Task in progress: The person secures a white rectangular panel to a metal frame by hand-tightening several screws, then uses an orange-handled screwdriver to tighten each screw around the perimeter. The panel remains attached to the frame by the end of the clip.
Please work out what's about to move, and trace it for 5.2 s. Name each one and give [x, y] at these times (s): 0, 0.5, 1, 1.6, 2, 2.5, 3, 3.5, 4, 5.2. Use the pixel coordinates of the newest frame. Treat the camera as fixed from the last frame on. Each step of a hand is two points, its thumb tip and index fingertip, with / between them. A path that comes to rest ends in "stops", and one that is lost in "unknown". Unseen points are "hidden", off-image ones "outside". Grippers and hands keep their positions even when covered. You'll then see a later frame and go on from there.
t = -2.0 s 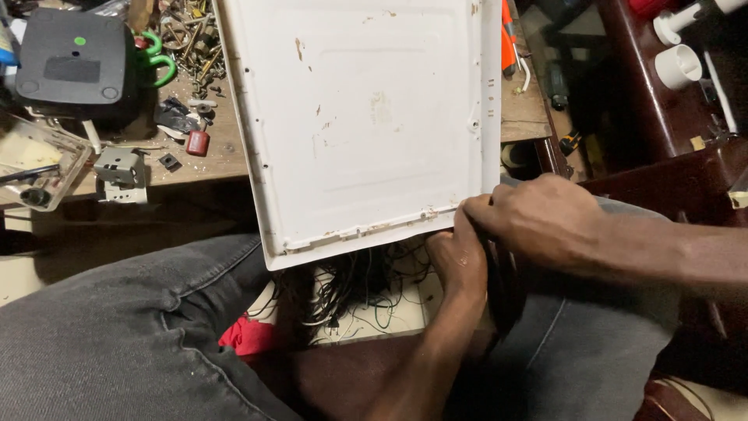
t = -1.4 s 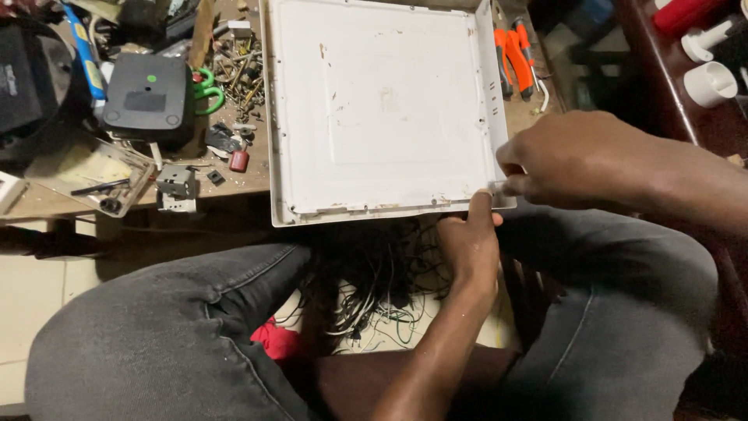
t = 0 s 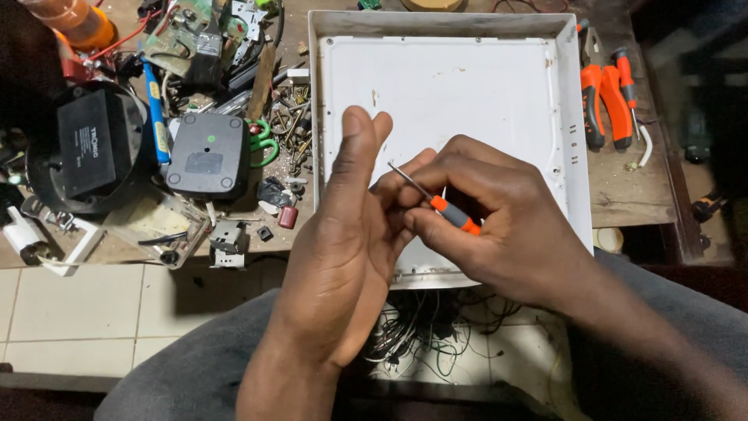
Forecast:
white square panel in metal frame: [446, 134] [438, 154] [432, 151] [432, 148] [438, 146] [429, 136] [414, 136] [417, 148] [422, 150] [427, 142]
small orange-handled screwdriver: [444, 207] [565, 150] [514, 142] [406, 204] [391, 210] [355, 287] hidden hidden hidden [315, 258]
left hand: [343, 131]/[386, 117] [356, 207]/[299, 156] [332, 241]/[289, 192] [316, 250]/[285, 208] [329, 259]/[289, 242] [323, 240]/[323, 237] [330, 249]/[271, 230] [324, 248]/[276, 199] [329, 237]/[311, 175] [356, 286]/[346, 268]
right hand: [407, 216]/[395, 196] [544, 144]/[540, 149] [467, 167]/[464, 163] [387, 225]/[374, 227] [372, 230]/[367, 232] [349, 303]/[327, 293] outside outside outside [314, 279]/[308, 280]

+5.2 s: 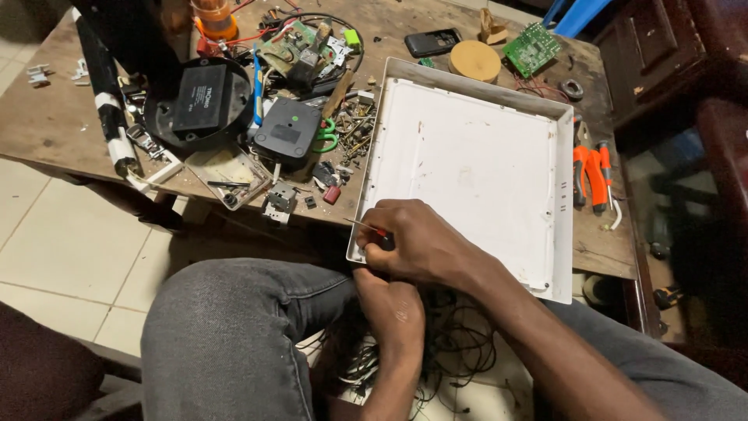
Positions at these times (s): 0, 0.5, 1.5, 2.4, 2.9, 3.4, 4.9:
white square panel in metal frame: [467, 178] [462, 176] [463, 178] [463, 175] [467, 174] [474, 174] [489, 165]
small orange-handled screwdriver: [379, 233] [389, 223] [379, 232] [379, 230] [380, 239] [385, 231] [423, 214]
left hand: [392, 274]/[384, 261] [389, 258]/[378, 246] [390, 255]/[370, 243] [389, 282]/[372, 243] [388, 263]/[373, 246] [394, 266]/[386, 246] [402, 241]/[394, 239]
right hand: [374, 249]/[368, 249] [378, 234]/[368, 232] [371, 244]/[373, 246] [374, 244]/[374, 247] [370, 249]/[366, 246] [380, 245]/[393, 249] [413, 221]/[407, 218]

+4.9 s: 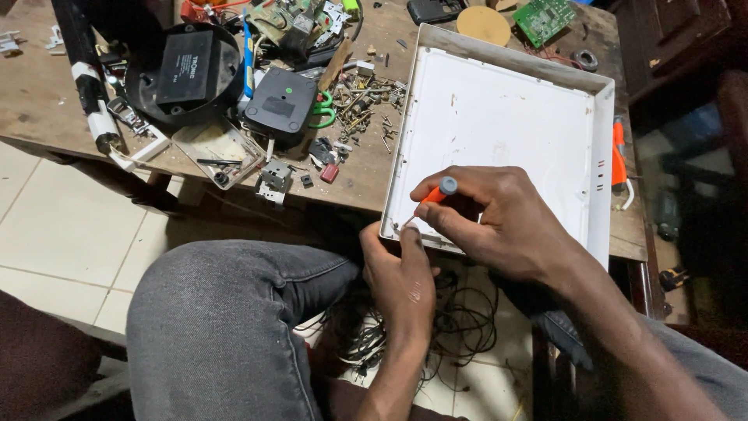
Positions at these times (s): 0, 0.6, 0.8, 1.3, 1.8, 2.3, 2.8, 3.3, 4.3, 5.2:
small orange-handled screwdriver: [431, 200] [429, 203] [429, 204] [422, 214] [413, 218] [427, 210] [362, 153] [362, 153] [435, 189] [413, 218]
left hand: [408, 229]/[400, 226] [402, 226]/[401, 224] [402, 227]/[401, 226] [403, 220]/[402, 228] [410, 222]/[404, 225] [415, 215]/[407, 232] [402, 230]/[400, 230] [415, 224]/[402, 223] stops
right hand: [422, 208]/[416, 204] [420, 213]/[409, 206] [422, 215]/[409, 210] [401, 227]/[416, 219] [423, 237]/[408, 226] [404, 212]/[445, 222] [407, 220]/[432, 230] [366, 144]/[373, 145] [438, 194]/[429, 189] [426, 229]/[433, 224]

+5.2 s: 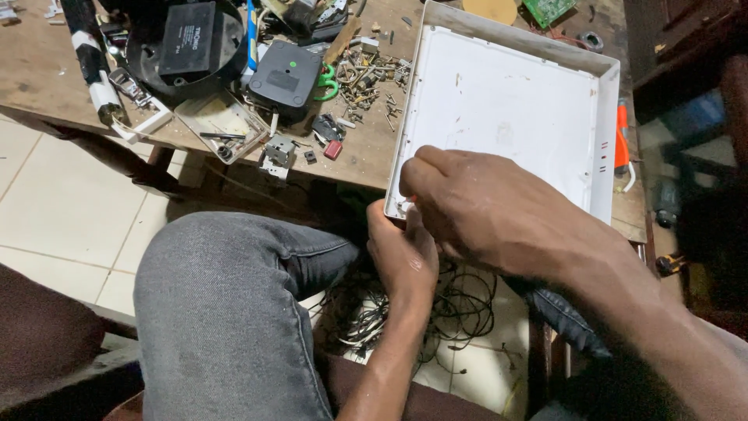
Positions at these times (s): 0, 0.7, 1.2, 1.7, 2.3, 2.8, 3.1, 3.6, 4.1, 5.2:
white square panel in metal frame: [506, 123] [503, 123] [514, 131] [524, 138] [533, 140] [535, 138] [541, 141] [559, 157] [541, 179] [553, 186]
small orange-handled screwdriver: [413, 199] [407, 201] hidden hidden hidden hidden hidden [545, 134] [636, 152] [668, 164]
small metal screw: [402, 208] hidden hidden hidden hidden hidden hidden hidden hidden [453, 266]
left hand: [411, 209]/[401, 208] [419, 211]/[411, 209] [451, 221]/[425, 216] [475, 230]/[437, 213] [479, 233]/[444, 211] [480, 222]/[445, 211] [480, 218]/[446, 213] [472, 221]/[459, 221] [510, 253]/[475, 214] [500, 166]/[468, 171]
right hand: [425, 210]/[433, 205] [422, 191]/[427, 196] [439, 218]/[455, 213] [461, 230]/[478, 219] [467, 241]/[493, 231] [484, 223]/[495, 224] [466, 212]/[468, 211] [544, 147]/[535, 131] [614, 158]/[614, 162] [667, 186]/[663, 198]

